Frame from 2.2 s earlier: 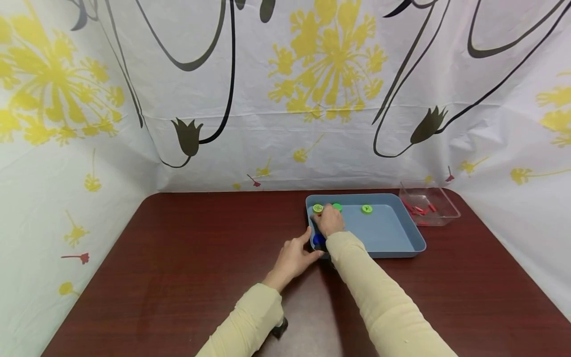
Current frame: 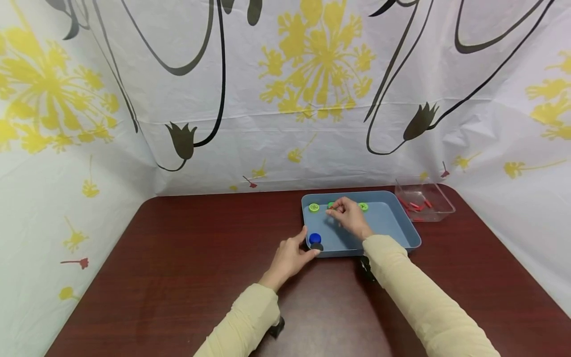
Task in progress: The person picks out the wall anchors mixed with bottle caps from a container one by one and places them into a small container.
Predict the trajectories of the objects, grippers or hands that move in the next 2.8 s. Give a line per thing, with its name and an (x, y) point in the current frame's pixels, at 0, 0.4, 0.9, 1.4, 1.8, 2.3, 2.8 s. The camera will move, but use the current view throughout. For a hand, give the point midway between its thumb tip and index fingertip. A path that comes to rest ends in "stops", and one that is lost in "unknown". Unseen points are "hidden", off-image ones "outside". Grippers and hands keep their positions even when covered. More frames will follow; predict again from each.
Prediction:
small red wall anchor: (333, 210) (344, 206) (367, 200) (398, 193) (416, 194) (423, 195) hidden
right hand: (335, 211) (346, 207) (368, 200) (399, 194) (420, 196) (430, 197) (428, 199)

